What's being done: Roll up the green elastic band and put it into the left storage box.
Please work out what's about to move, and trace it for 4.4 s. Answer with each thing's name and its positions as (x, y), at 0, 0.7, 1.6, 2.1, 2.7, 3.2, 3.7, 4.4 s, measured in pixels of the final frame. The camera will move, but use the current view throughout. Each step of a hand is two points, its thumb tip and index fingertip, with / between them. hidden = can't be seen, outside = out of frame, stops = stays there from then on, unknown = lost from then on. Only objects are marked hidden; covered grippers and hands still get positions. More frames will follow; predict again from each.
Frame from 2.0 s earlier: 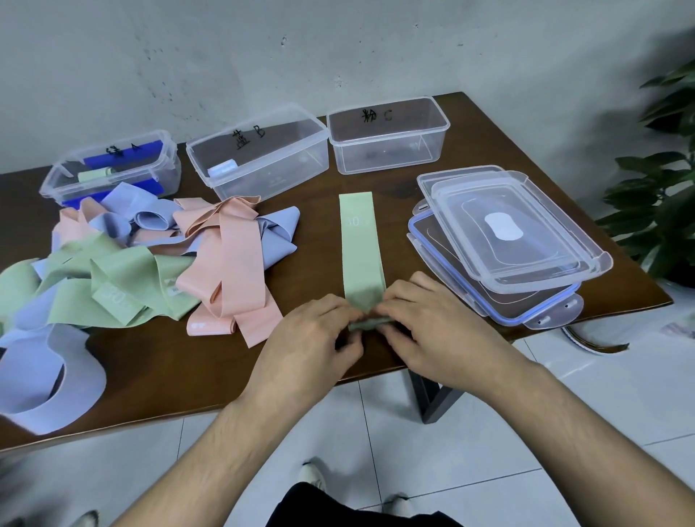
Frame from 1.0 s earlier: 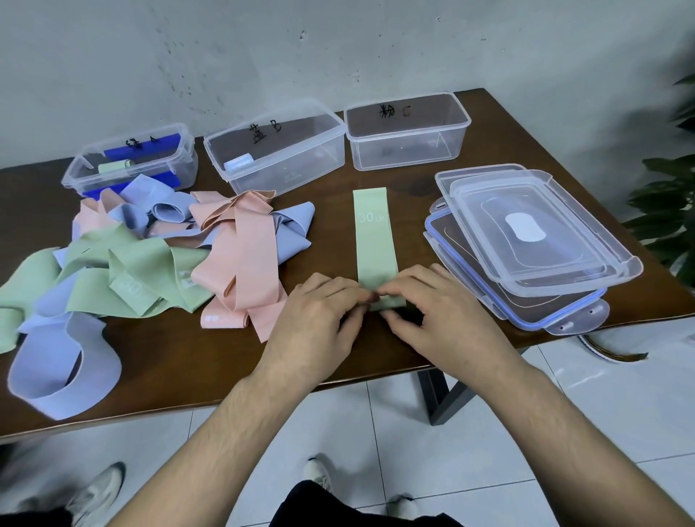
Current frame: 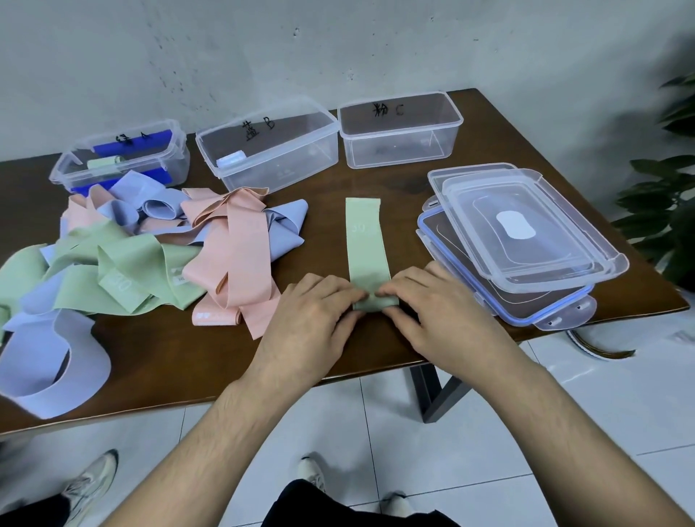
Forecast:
green elastic band: (368, 255) (367, 267) (363, 256) (363, 252) (361, 256) (364, 284) (363, 279) (362, 275)
left hand: (359, 306)/(361, 293) (363, 325)/(365, 305) (358, 301)/(361, 291) (354, 288)/(359, 279) (361, 294)/(363, 269) (364, 326)/(369, 302) (358, 307)/(364, 289) (358, 310)/(358, 278)
right hand: (386, 307)/(379, 294) (390, 317)/(381, 305) (380, 295)/(371, 284) (380, 290)/(370, 275) (378, 295)/(370, 275) (383, 322)/(378, 308) (381, 319)/(368, 295) (376, 308)/(363, 282)

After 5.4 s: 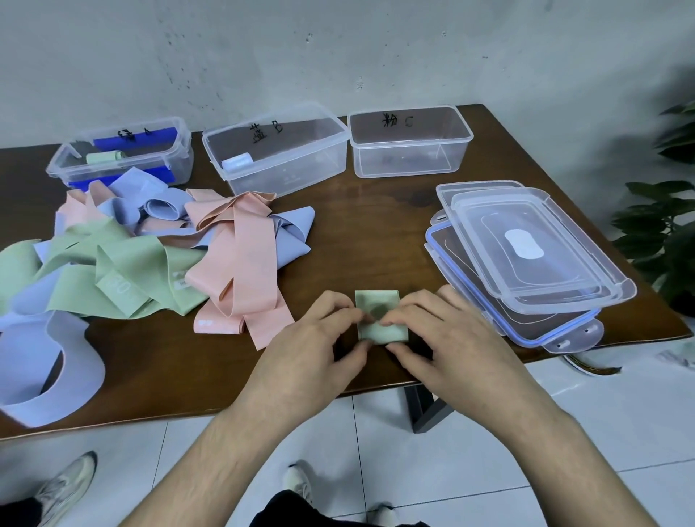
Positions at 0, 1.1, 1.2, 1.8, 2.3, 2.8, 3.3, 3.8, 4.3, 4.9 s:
green elastic band: (380, 318) (380, 307) (379, 304) (381, 292) (388, 289) (366, 275) (262, 239) (84, 152) (7, 141) (8, 113)
left hand: (372, 343)/(372, 320) (365, 333)/(372, 304) (364, 328)/(371, 301) (365, 299)/(373, 267) (367, 294)/(380, 255) (369, 275)/(373, 270) (292, 249)/(306, 235) (159, 183)/(165, 171) (84, 171)/(70, 138) (68, 140)/(55, 108)
right hand: (391, 345)/(384, 325) (392, 317)/(386, 296) (392, 313)/(385, 291) (386, 310)/(380, 276) (389, 301)/(391, 278) (357, 302)/(380, 272) (283, 275)/(278, 205) (151, 198)/(139, 129) (94, 165)/(94, 144) (79, 140)/(72, 121)

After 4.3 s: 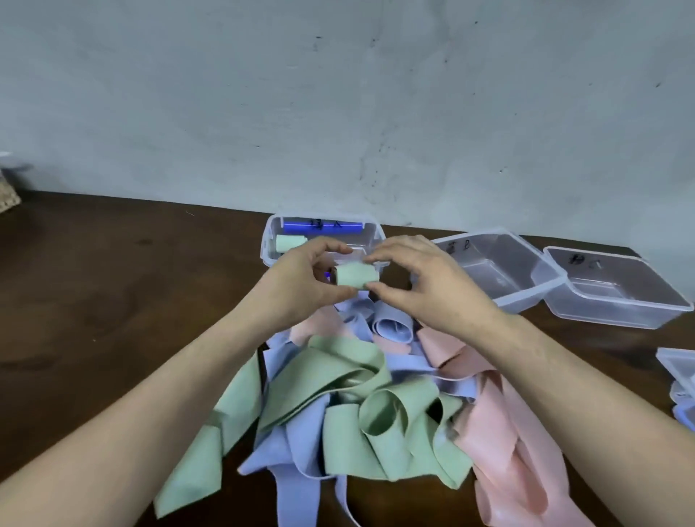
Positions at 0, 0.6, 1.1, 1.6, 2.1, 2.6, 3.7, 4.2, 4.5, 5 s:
green elastic band: (356, 275) (306, 225) (300, 247) (289, 254) (290, 253) (289, 253) (291, 255) (291, 251) stops
green elastic band: (404, 426) (404, 426) (404, 426) (404, 426) (404, 426) (404, 426) (404, 426) (404, 426) (404, 426) (431, 415)
left hand: (359, 291)/(353, 255) (306, 237)/(302, 205) (276, 198)/(281, 227) (277, 234)/(282, 243) (279, 233)/(286, 238) (278, 231)/(289, 233) (278, 231)/(291, 232) (309, 234)/(322, 234) (396, 308)/(385, 303) (453, 368)/(457, 373)
right hand: (370, 287)/(367, 261) (311, 237)/(304, 215) (303, 256)/(299, 245) (293, 259)/(294, 247) (294, 257)/(294, 244) (292, 260)/(291, 238) (301, 259)/(299, 244) (336, 244)/(334, 243) (405, 294)/(401, 295) (480, 384)/(471, 371)

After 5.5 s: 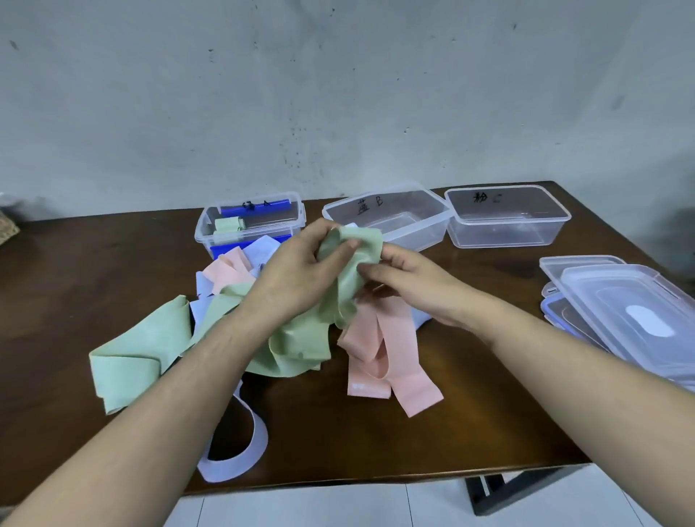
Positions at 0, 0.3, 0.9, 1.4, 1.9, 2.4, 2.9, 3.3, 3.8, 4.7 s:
green elastic band: (342, 285) (378, 275) (458, 291) (533, 310) (560, 330) (572, 332) (597, 285) (533, 290) (515, 316) (517, 345)
left hand: (355, 239)/(354, 242) (395, 264)/(375, 217) (471, 253)/(470, 224) (552, 244)/(544, 205) (584, 242)/(568, 209) (609, 246)/(580, 234) (615, 252)/(629, 238) (533, 227)/(528, 209) (489, 256)/(490, 229) (504, 300)/(510, 283)
right hand: (362, 268)/(347, 264) (400, 240)/(380, 246) (503, 224)/(454, 252) (554, 303)/(523, 317) (598, 287)/(568, 292) (610, 272)/(598, 270) (625, 175)/(592, 218) (544, 297)/(530, 294) (538, 339)/(524, 336) (549, 379)/(551, 368)

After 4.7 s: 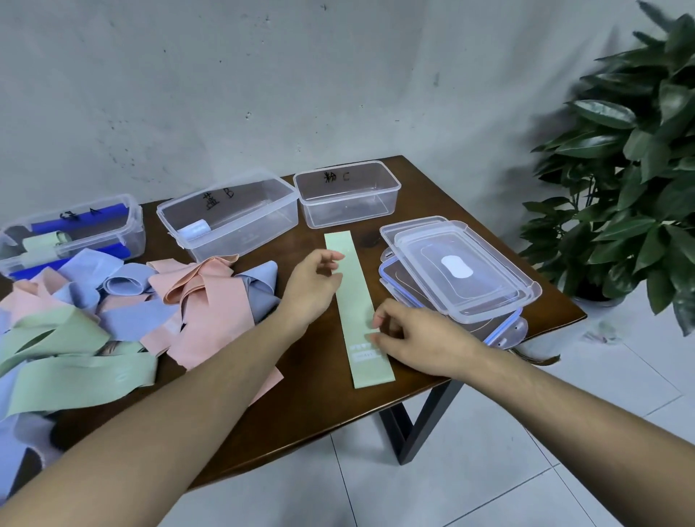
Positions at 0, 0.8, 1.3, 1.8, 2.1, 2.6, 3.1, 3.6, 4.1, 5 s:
green elastic band: (357, 310) (357, 308) (355, 312) (357, 310) (357, 310) (355, 305) (355, 301) (355, 296) (354, 293) (348, 308)
left hand: (338, 271)/(341, 254) (363, 384)/(367, 376) (361, 387)/(364, 377) (359, 382)/(365, 368) (359, 381)/(360, 371) (356, 368)/(358, 364) (354, 369)/(357, 360) (350, 356)/(354, 347) (351, 354)/(355, 339) (352, 367)/(355, 349)
right hand: (370, 334)/(375, 324) (386, 378)/(376, 370) (379, 385)/(371, 376) (383, 380)/(376, 374) (382, 384)/(377, 371) (381, 369)/(377, 366) (377, 365)/(374, 358) (379, 353)/(370, 346) (376, 351)/(369, 339) (382, 367)/(372, 353)

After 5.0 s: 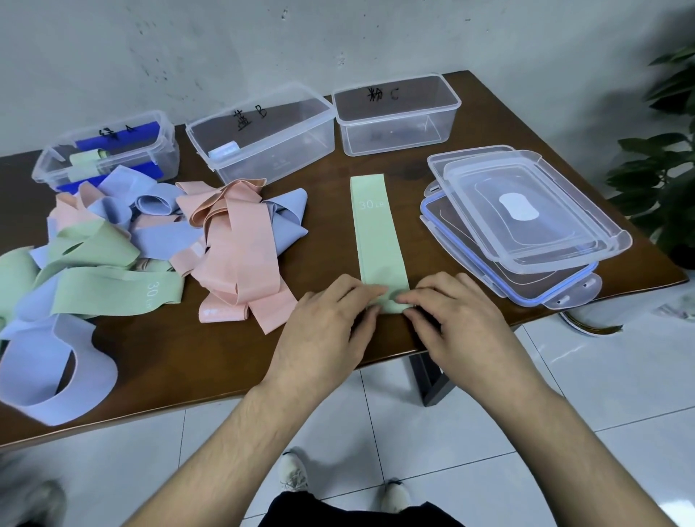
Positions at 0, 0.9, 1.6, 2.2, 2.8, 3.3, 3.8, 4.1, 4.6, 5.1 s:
green elastic band: (378, 243) (375, 236) (378, 258) (377, 252) (374, 246) (374, 240) (371, 264) (371, 263) (371, 257) (370, 252)
left hand: (376, 308)/(382, 289) (377, 300)/(379, 279) (376, 318)/(380, 306) (371, 307)/(375, 292) (369, 296)/(373, 278) (373, 286)/(375, 267) (376, 314)/(378, 293) (373, 304)/(377, 287) (372, 299)/(373, 279) (372, 289)/(370, 268)
right hand: (411, 311)/(401, 296) (395, 297)/(391, 283) (395, 335)/(386, 312) (393, 320)/(386, 292) (389, 301)/(380, 275) (388, 289)/(380, 266) (390, 312)/(378, 293) (392, 323)/(382, 299) (387, 308)/(376, 276) (390, 285)/(376, 267)

